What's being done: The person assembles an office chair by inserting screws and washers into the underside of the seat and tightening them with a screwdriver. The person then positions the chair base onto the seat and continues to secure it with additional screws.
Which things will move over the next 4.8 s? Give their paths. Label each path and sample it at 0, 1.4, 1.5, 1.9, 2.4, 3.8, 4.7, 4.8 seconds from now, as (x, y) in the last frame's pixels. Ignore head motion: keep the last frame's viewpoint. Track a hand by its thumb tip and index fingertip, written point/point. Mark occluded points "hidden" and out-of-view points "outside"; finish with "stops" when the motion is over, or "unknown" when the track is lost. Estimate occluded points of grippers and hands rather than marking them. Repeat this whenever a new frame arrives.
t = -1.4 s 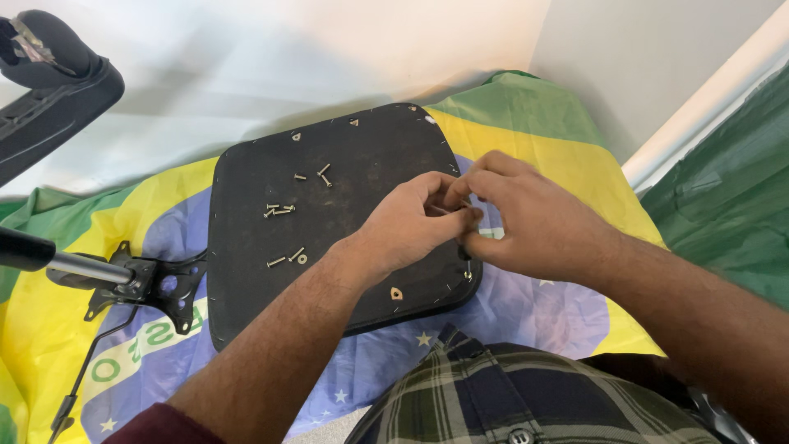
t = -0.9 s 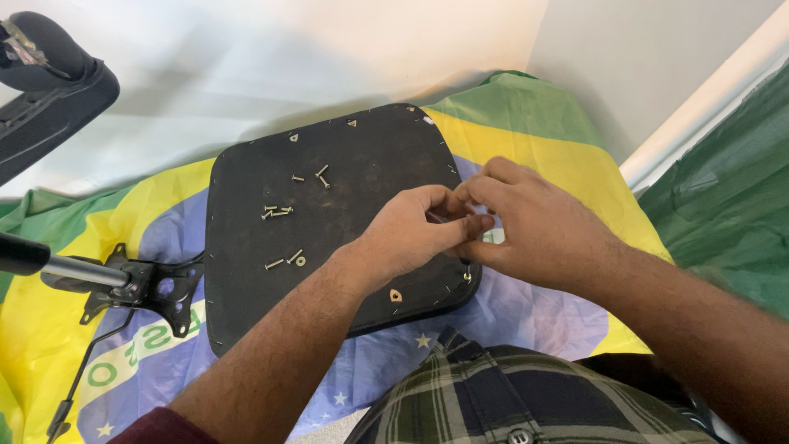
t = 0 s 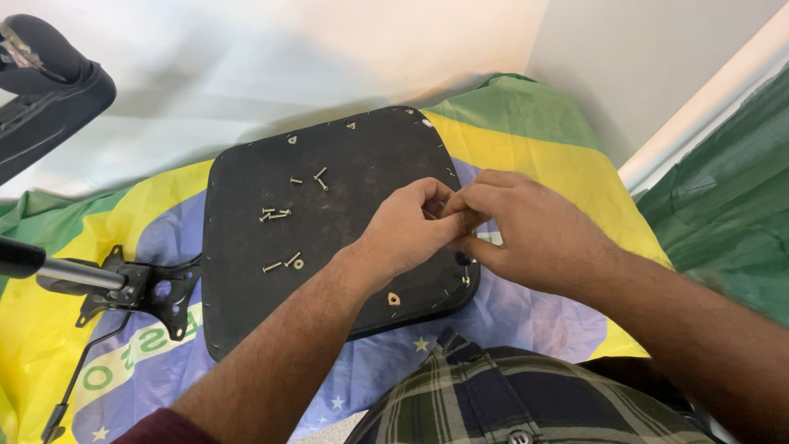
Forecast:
left hand: (472, 219)/(454, 214) (470, 222)/(473, 189) (470, 223)/(463, 185) (473, 227)/(474, 202) (476, 231)/(493, 210) (476, 224)/(463, 210) (476, 241)/(471, 217) (477, 249)/(464, 223)

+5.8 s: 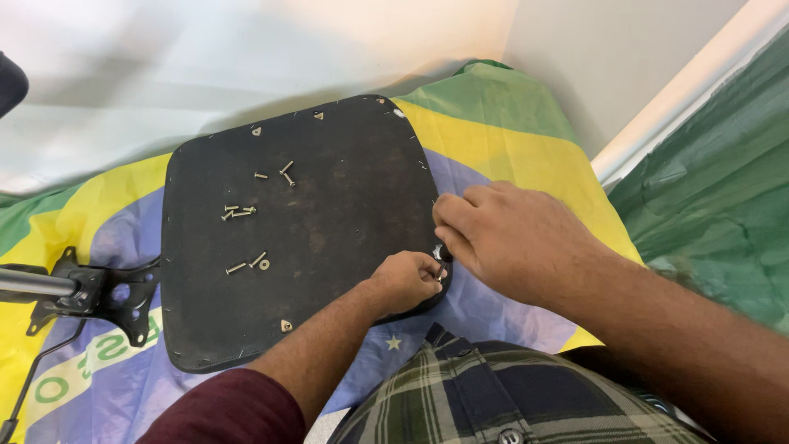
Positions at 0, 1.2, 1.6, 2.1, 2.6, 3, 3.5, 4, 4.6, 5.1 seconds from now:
black-handled screwdriver: (445, 250) (448, 243) (439, 237) (435, 232) (443, 235) (445, 234) (476, 246) (470, 257) (472, 258) (460, 246)
brass screw: (440, 276) (434, 276) (432, 286) (432, 286) (432, 286) (432, 286) (452, 284) stops
left hand: (437, 291)/(438, 279) (431, 285)/(428, 278) (404, 223)/(432, 201) (438, 247)/(424, 232) (459, 240)/(441, 220) (459, 241)/(450, 222) (439, 287)/(444, 278) (454, 292)/(458, 292) (461, 293)/(466, 285) (450, 286)/(453, 281)
right hand: (443, 235)/(451, 223) (440, 225)/(441, 215) (453, 253)/(433, 232) (435, 257)/(425, 228) (439, 269)/(426, 234) (448, 267)/(442, 228) (457, 263)/(459, 233) (478, 255)/(471, 247) (467, 242)/(495, 238) (451, 267)/(458, 230)

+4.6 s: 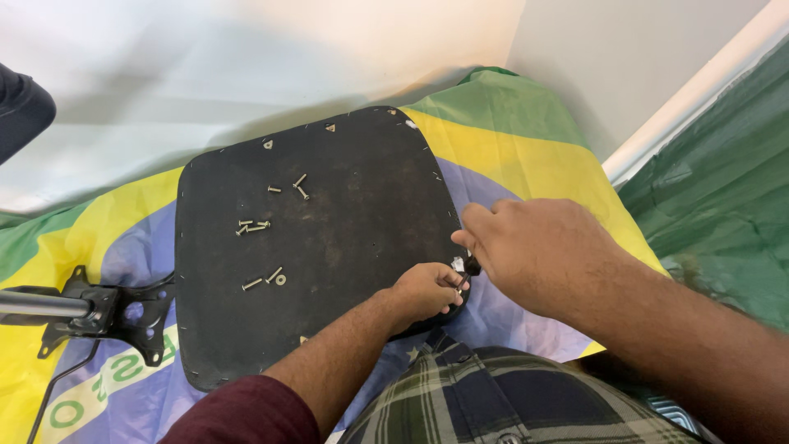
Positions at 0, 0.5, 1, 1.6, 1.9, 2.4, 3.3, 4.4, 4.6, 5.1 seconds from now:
black-handled screwdriver: (472, 263) (460, 253) (446, 247) (455, 237) (460, 230) (456, 243) (495, 228) (399, 239) (388, 234) (376, 229)
brass screw: (460, 290) (457, 287) (452, 283) (452, 283) (452, 283) (452, 283) (454, 276) (307, 257) (308, 258) (379, 241)
left hand: (463, 297)/(468, 289) (452, 290)/(455, 285) (448, 207)/(449, 205) (456, 208)/(447, 200) (458, 202)/(435, 211) (462, 222)/(455, 206) (454, 281)/(458, 279) (314, 258)/(305, 256) (315, 261)/(305, 258) (391, 249)/(374, 238)
right hand: (467, 247)/(494, 242) (451, 272)/(457, 235) (442, 263)/(451, 217) (445, 248)/(438, 214) (449, 238)/(446, 194) (449, 243)/(456, 210) (474, 241)/(461, 205) (431, 279)/(445, 255) (422, 281)/(434, 257) (392, 227)/(389, 239)

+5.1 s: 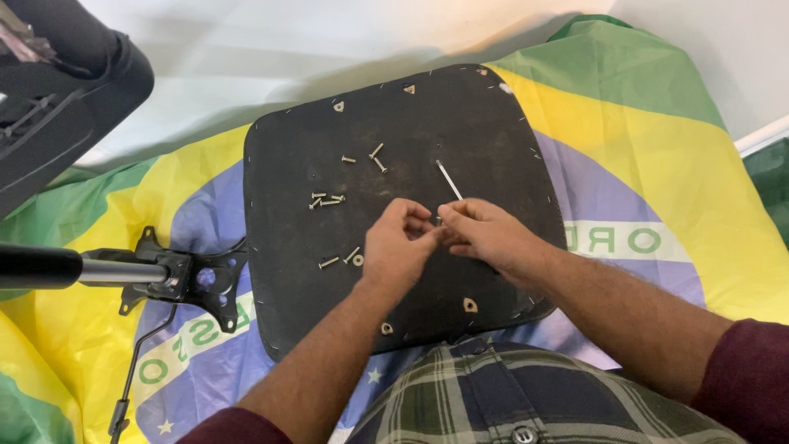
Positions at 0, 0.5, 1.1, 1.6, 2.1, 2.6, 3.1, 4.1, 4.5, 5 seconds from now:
bunch of brass screws: (325, 200) (325, 200) (325, 200) (325, 200) (325, 200) (325, 200) (331, 207) (379, 232) (416, 241) (462, 253)
pair of brass screws: (340, 259) (340, 259) (345, 252) (350, 248) (401, 251) (464, 255) (466, 256) (466, 255) hidden hidden
left hand: (444, 231)/(427, 219) (371, 270)/(331, 242) (355, 258)/(347, 252) (355, 252)/(347, 250) (436, 244)/(429, 237) (388, 217)/(372, 196) (343, 218)/(334, 201) (404, 228)/(405, 219) (469, 251)/(473, 239) (363, 233)/(368, 227)
right hand: (447, 209)/(441, 220) (447, 231)/(448, 240) (444, 235)/(447, 244) (444, 237)/(449, 247) (452, 208)/(437, 234) (454, 226)/(440, 246) (450, 226)/(439, 247) (451, 226)/(442, 245) (462, 221)/(438, 234) (459, 222)/(444, 237)

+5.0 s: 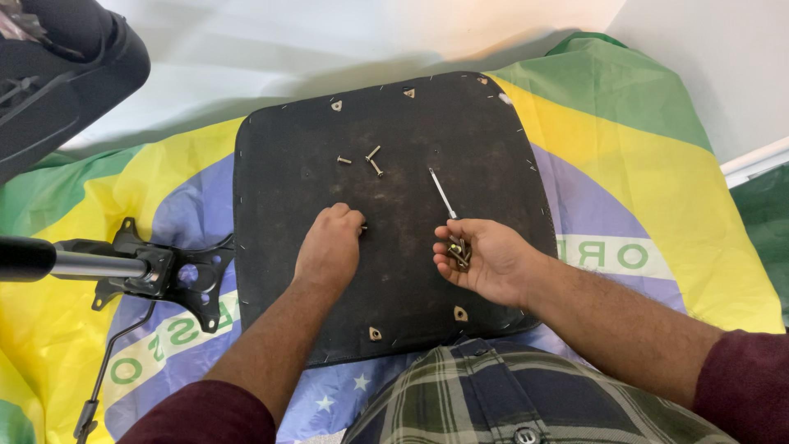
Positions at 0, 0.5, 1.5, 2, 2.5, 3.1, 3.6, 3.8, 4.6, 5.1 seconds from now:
three brass screws: (365, 160) (365, 160) (385, 184) (406, 203) hidden hidden hidden hidden hidden hidden
left hand: (356, 229)/(362, 223) (428, 209)/(409, 208) (379, 190)/(378, 182) (408, 221)/(406, 210) (393, 201)/(390, 174) (407, 237)/(405, 233) (422, 258)/(402, 218) (434, 261)/(424, 216) (469, 248)/(449, 250) (341, 249)/(325, 244)

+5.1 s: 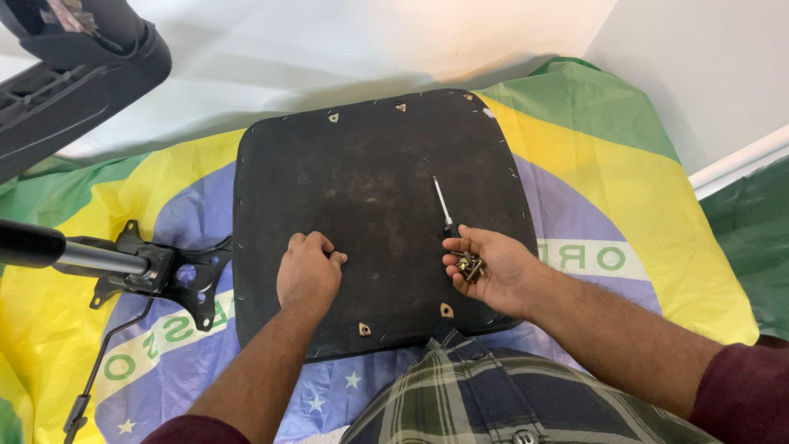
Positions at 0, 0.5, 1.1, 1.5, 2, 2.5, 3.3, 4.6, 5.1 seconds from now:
black-handled screwdriver: (450, 226) (450, 226) (450, 226) (450, 226) (450, 226) (450, 226) (447, 222) (548, 231) (543, 236)
bunch of brass screws: (470, 266) (464, 268) (502, 252) (578, 241) (612, 229) (607, 224) (610, 218) stops
metal washer: (333, 255) (389, 250) hidden hidden hidden hidden hidden hidden hidden
left hand: (343, 257)/(326, 253) (396, 253)/(389, 254) (444, 269)/(435, 271) (444, 283)/(436, 285) (431, 276)/(423, 281) (431, 276)/(423, 281) (434, 295)/(438, 274) (109, 235)/(17, 262) (58, 199)/outside
right hand: (464, 228)/(448, 247) (458, 232)/(443, 250) (494, 228)/(481, 234) (565, 227)/(561, 225) (609, 237)/(602, 227) (607, 244)/(615, 211) (448, 286)/(441, 250) (553, 280)/(556, 250) (550, 288)/(552, 254)

